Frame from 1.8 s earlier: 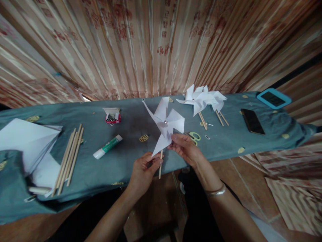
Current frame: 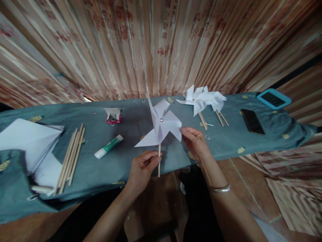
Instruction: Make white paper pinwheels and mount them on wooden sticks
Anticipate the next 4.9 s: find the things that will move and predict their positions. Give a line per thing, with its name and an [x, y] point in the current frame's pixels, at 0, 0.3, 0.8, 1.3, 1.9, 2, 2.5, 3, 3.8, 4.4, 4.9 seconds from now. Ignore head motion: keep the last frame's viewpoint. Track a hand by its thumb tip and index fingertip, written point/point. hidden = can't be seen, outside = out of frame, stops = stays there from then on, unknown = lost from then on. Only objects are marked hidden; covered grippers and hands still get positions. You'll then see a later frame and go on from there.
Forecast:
white paper pinwheel on a wooden stick: [162, 123] [161, 122] [160, 123] [160, 122] [161, 122] [160, 122] [161, 121] [164, 121] [176, 127] [175, 129] [171, 130]
left hand: [162, 158]/[163, 155] [162, 157]/[163, 154] [162, 157]/[162, 155] [161, 157]/[162, 155] [161, 157]/[162, 154] [161, 157]/[162, 155] [161, 158]/[163, 154] [164, 159]/[165, 156] [179, 168]/[177, 162] [178, 167]/[175, 161] [175, 168]/[172, 162]
right hand: [181, 130]/[180, 133] [178, 132]/[178, 136] [175, 134]/[175, 138] [173, 136]/[174, 142] [172, 138]/[172, 144] [171, 138]/[172, 145] [170, 140]/[170, 146] [186, 126]/[178, 134] [204, 121]/[190, 125] [207, 120]/[194, 124] [203, 121]/[191, 125]

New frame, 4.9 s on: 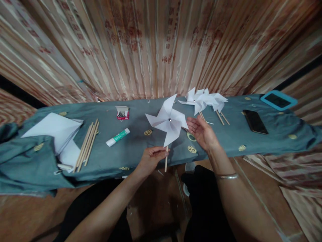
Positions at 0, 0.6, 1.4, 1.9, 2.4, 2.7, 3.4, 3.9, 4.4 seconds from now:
white paper pinwheel on a wooden stick: [170, 122] [159, 124] [158, 122] [160, 121] [162, 120] stops
left hand: [172, 153]/[170, 150] [161, 155]/[161, 152] [159, 154]/[159, 151] [161, 152]/[160, 149] [164, 151]/[162, 148] stops
right hand: [198, 114]/[189, 119] [184, 116]/[177, 121] [180, 119]/[177, 122] [181, 119]/[180, 123] [182, 119]/[182, 124] [182, 120]/[182, 125] [183, 121]/[182, 125] stops

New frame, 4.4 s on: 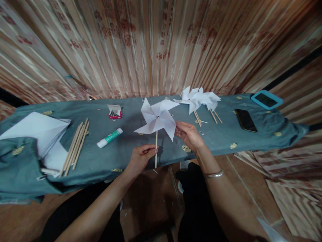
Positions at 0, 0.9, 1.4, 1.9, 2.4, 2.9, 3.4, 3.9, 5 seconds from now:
right hand: [176, 123]/[175, 125] [174, 124]/[173, 126] [173, 125]/[171, 127] [171, 127]/[170, 129] [172, 126]/[170, 130] [171, 126]/[171, 129] [168, 129]/[167, 134] [195, 116]/[193, 120] [179, 122]/[180, 123]

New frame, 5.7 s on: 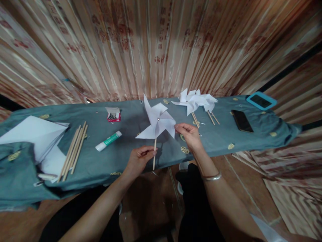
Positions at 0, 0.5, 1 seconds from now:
right hand: [174, 127]/[175, 128] [170, 128]/[171, 130] [168, 130]/[169, 133]

